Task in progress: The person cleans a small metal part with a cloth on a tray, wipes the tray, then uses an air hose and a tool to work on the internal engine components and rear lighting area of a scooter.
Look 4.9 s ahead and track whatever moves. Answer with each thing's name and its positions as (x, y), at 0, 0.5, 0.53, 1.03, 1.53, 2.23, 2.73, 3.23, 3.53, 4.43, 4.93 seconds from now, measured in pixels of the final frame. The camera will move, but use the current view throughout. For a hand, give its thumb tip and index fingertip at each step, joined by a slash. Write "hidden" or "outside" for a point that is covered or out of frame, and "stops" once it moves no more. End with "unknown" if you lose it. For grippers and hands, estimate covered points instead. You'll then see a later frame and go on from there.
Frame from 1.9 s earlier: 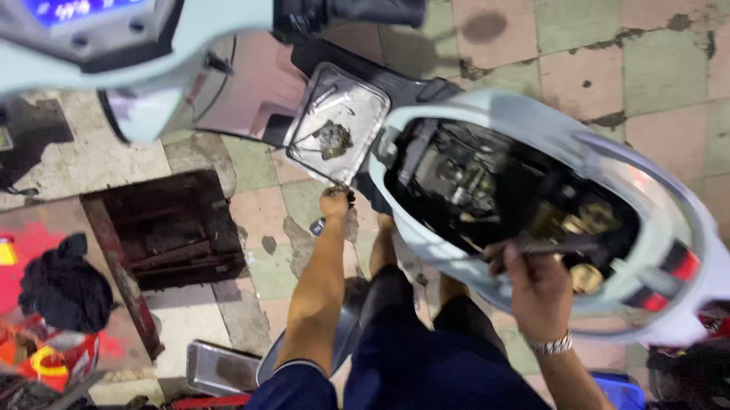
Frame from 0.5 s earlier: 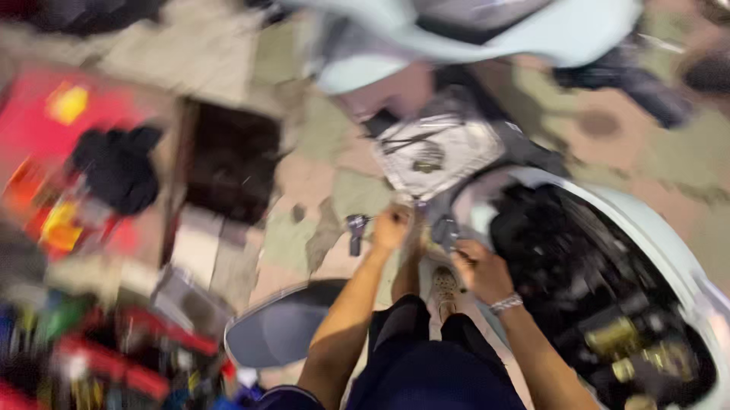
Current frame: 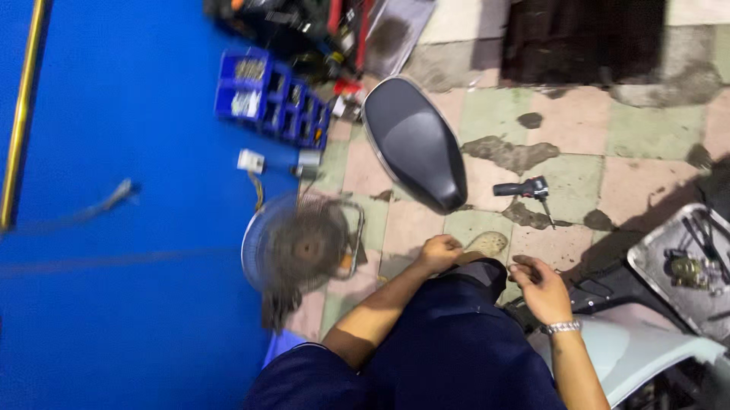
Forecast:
orange air hose: hidden hidden hidden hidden (288, 135) (279, 200) (516, 313) (461, 390) (465, 364) (494, 359) (500, 382)
metal air blow gun: hidden hidden hidden outside (404, 178) (497, 280) outside outside outside outside outside
left hand: (463, 250)/(461, 247) (321, 200)/(319, 194) (300, 186)/(295, 179) outside (407, 193)/(402, 184) (355, 231)/(342, 221) outside/(510, 395) outside (463, 375)/(453, 351) (549, 405)/(526, 373) outside
right hand: (514, 270)/(514, 261) (371, 202)/(372, 190) (364, 197)/(365, 186) (296, 170)/(295, 162) (410, 160)/(404, 159) (499, 272)/(502, 273) outside outside outside outside outside

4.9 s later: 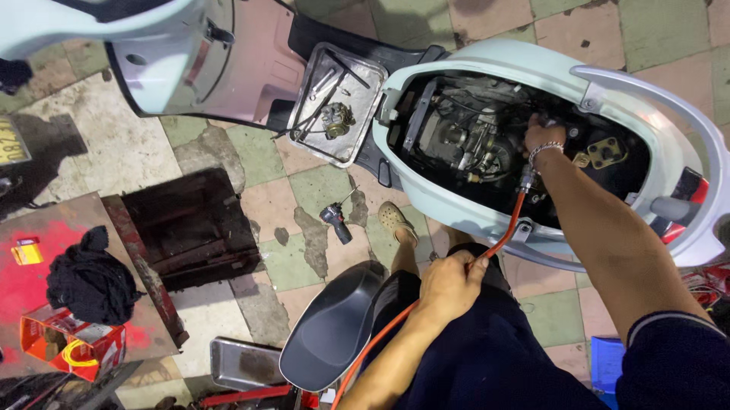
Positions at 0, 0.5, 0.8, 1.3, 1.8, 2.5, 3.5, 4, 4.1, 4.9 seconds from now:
orange air hose: (479, 260) (508, 269) (489, 276) (501, 275) (451, 251) (441, 253) (478, 256) (471, 262) stops
metal air blow gun: (538, 137) (522, 138) (517, 139) (506, 136) (526, 131) (524, 141) (486, 140) (517, 133) (514, 138) (521, 139)
left hand: (484, 261)/(474, 271) (523, 263)/(515, 264) (500, 274)/(492, 278) (510, 272)/(502, 273) (464, 247)/(460, 245) (441, 241)/(438, 234) (473, 225)/(476, 221) (468, 240)/(473, 235) (467, 243)/(473, 237) (463, 246)/(467, 237)
right hand: (533, 113)/(528, 130) (503, 129)/(512, 145) (503, 128)/(511, 143) (488, 130)/(498, 142) (527, 110)/(519, 123) (515, 141)/(533, 126) (475, 140)/(490, 146) (502, 118)/(505, 140) (499, 125)/(511, 145) (507, 131)/(516, 144)

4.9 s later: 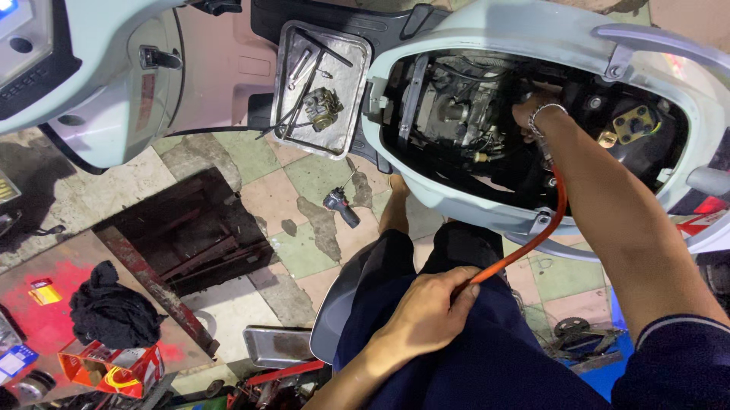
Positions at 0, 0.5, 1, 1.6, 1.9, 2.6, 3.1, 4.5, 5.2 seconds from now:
orange air hose: (485, 274) (485, 279) (465, 277) (474, 299) (533, 301) (544, 302) (535, 300) outside outside
metal air blow gun: (529, 109) (521, 117) (539, 106) (560, 122) (544, 97) (515, 112) (526, 96) hidden hidden
left hand: (478, 289)/(481, 272) (479, 294)/(485, 283) (461, 296)/(461, 285) (454, 320)/(451, 313) (549, 346)/(537, 332) (570, 350)/(553, 329) (566, 344)/(543, 324) outside (503, 398)/(506, 387)
right hand: (512, 103)/(524, 114) (507, 113)/(521, 122) (529, 81)/(535, 100) (540, 107)/(538, 122) (527, 86)/(531, 104) (499, 121)/(498, 126) (518, 102)/(525, 99) unknown

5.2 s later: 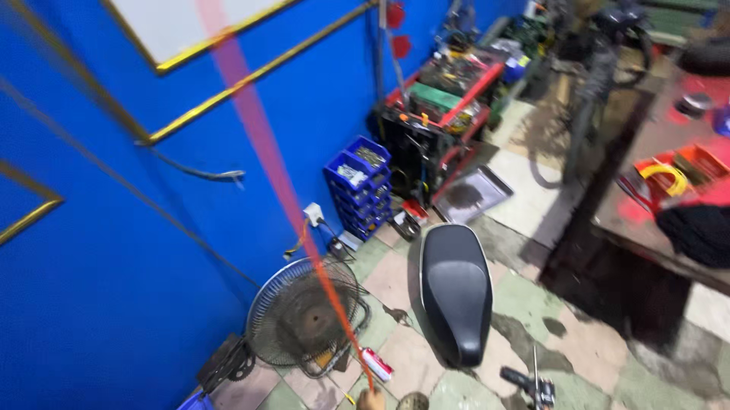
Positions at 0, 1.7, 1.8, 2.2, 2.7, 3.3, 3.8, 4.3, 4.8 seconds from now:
left hand: (387, 376)/(383, 382) (414, 232)/(412, 219) (503, 314)/(508, 310) outside outside outside outside outside outside

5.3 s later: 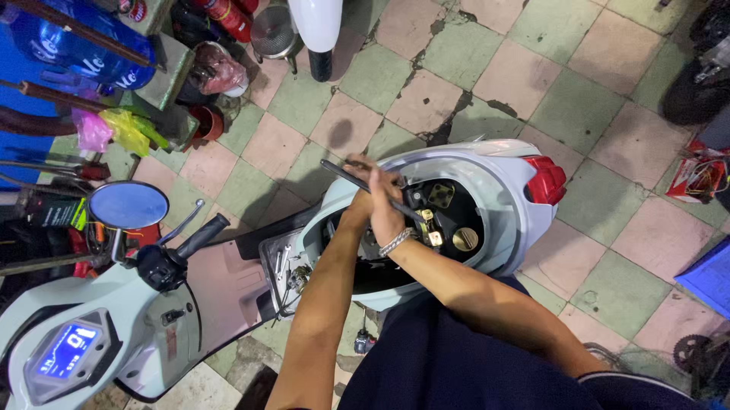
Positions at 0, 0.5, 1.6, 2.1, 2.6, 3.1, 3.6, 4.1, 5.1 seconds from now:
black T-handle wrench: (371, 190) (376, 179) (384, 194) (400, 166) (395, 174) (384, 178) (410, 184) (418, 169) (395, 176)
left hand: (395, 184)/(396, 176) (366, 172)/(371, 162) (468, 189)/(467, 155) (450, 212)/(440, 193) (350, 208)/(349, 199) (177, 268)/(182, 265) (268, 251)/(276, 249) (407, 186)/(409, 173) (406, 183)/(401, 176)
right hand: (367, 178)/(352, 169) (371, 170)/(361, 166) (353, 181)/(358, 180) (360, 224)/(353, 176) (347, 149)/(363, 170) (385, 181)/(368, 179) (389, 186)/(396, 169) (408, 145)/(404, 175) (405, 185)/(367, 135)

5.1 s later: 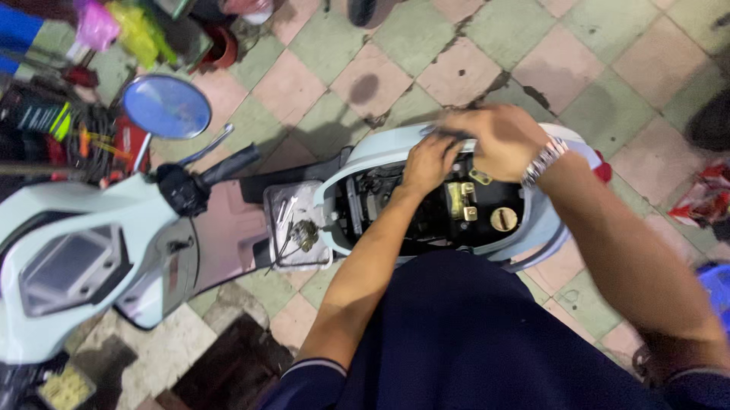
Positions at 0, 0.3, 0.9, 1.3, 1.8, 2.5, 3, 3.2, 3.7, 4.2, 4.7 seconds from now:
black T-handle wrench: (456, 134) (455, 97) (452, 131) (465, 123) (450, 144) (455, 132) (456, 129) (456, 132) (458, 135) (454, 137) (465, 129)
left hand: (458, 146)/(454, 138) (456, 149)/(461, 136) (449, 148)/(450, 146) (465, 145)/(451, 136) (444, 147)/(448, 137) (451, 148)/(443, 135) (447, 147)/(441, 127) (449, 148)/(450, 141) (448, 148)/(455, 133) (449, 150)/(450, 147) (456, 145)/(450, 139)
right hand: (481, 144)/(453, 78) (460, 127)/(435, 99) (486, 142)/(473, 138) (542, 91)/(524, 81) (451, 147)/(456, 139) (448, 146)/(453, 136) (447, 146)/(450, 133) (449, 145)/(451, 135) (450, 149)/(452, 141) (449, 146)/(452, 136) (453, 143)/(455, 133)

